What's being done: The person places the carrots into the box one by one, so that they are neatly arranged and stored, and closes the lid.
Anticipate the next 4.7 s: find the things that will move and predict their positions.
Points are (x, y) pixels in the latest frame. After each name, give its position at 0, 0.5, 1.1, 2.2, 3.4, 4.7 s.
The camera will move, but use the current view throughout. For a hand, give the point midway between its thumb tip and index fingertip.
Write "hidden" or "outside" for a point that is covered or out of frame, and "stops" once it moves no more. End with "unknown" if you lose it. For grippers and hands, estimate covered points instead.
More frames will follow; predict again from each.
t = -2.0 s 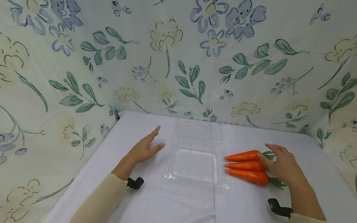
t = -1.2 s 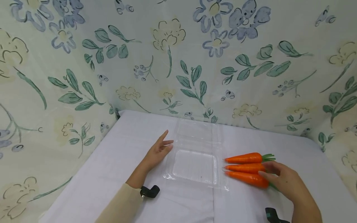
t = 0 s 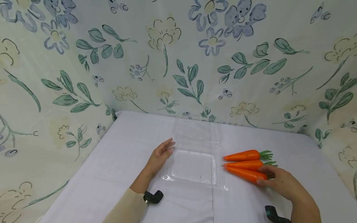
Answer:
orange carrot with green top: (251, 176) (251, 176) (253, 174) (247, 159) (214, 165) (198, 176)
right hand: (260, 178) (261, 180) (263, 178) (259, 163) (226, 167) (207, 178)

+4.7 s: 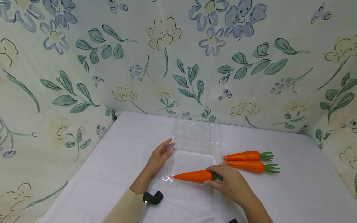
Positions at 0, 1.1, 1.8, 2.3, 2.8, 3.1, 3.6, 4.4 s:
orange carrot with green top: (252, 166) (252, 166) (252, 166) (250, 167) (250, 168) (251, 169) (251, 169) (254, 159)
right hand: (208, 179) (211, 176) (259, 158) (262, 162) (263, 166) (261, 168) (260, 172) (264, 163)

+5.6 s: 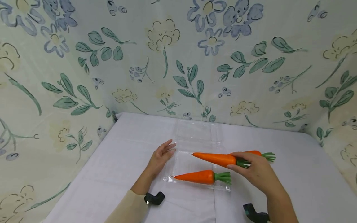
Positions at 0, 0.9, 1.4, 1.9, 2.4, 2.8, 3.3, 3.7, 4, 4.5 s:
orange carrot with green top: (221, 160) (203, 163) (199, 166) stops
orange carrot with green top: (253, 153) (253, 153) (253, 153) (253, 153) (253, 153) (253, 153) (253, 153) (253, 153) (253, 153) (244, 157)
right hand: (231, 161) (212, 162) (208, 164) (205, 165) (206, 163) (210, 159) (229, 150) (248, 150) (257, 149) (258, 157)

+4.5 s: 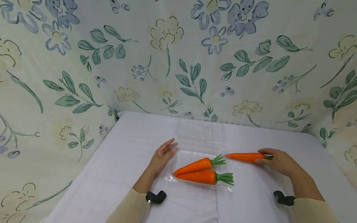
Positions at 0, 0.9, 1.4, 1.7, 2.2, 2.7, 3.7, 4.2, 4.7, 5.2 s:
orange carrot with green top: (250, 157) (254, 156) (257, 150) (252, 148) (238, 146) (224, 146) (203, 153) (199, 154) stops
right hand: (261, 157) (265, 159) (268, 153) (263, 151) (249, 147) (233, 147) (213, 153) (208, 153) (207, 152) (219, 140)

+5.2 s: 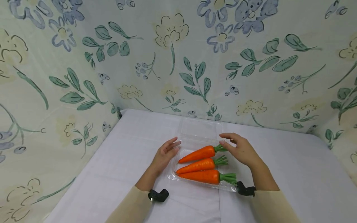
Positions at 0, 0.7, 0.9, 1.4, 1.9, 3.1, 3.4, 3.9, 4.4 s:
clear plastic clamshell box: (200, 154) (200, 154) (200, 154) (201, 154) (202, 153) (203, 148) stops
left hand: (180, 143) (178, 137) (179, 134) (180, 135) stops
right hand: (223, 140) (234, 143) (233, 146) stops

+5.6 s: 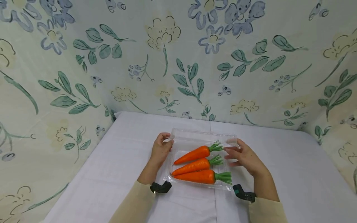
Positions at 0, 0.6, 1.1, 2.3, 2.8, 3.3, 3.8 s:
left hand: (175, 139) (171, 138) (173, 142) (173, 147) (173, 149) (170, 156) (171, 158)
right hand: (228, 146) (229, 151) (229, 157) (231, 157) stops

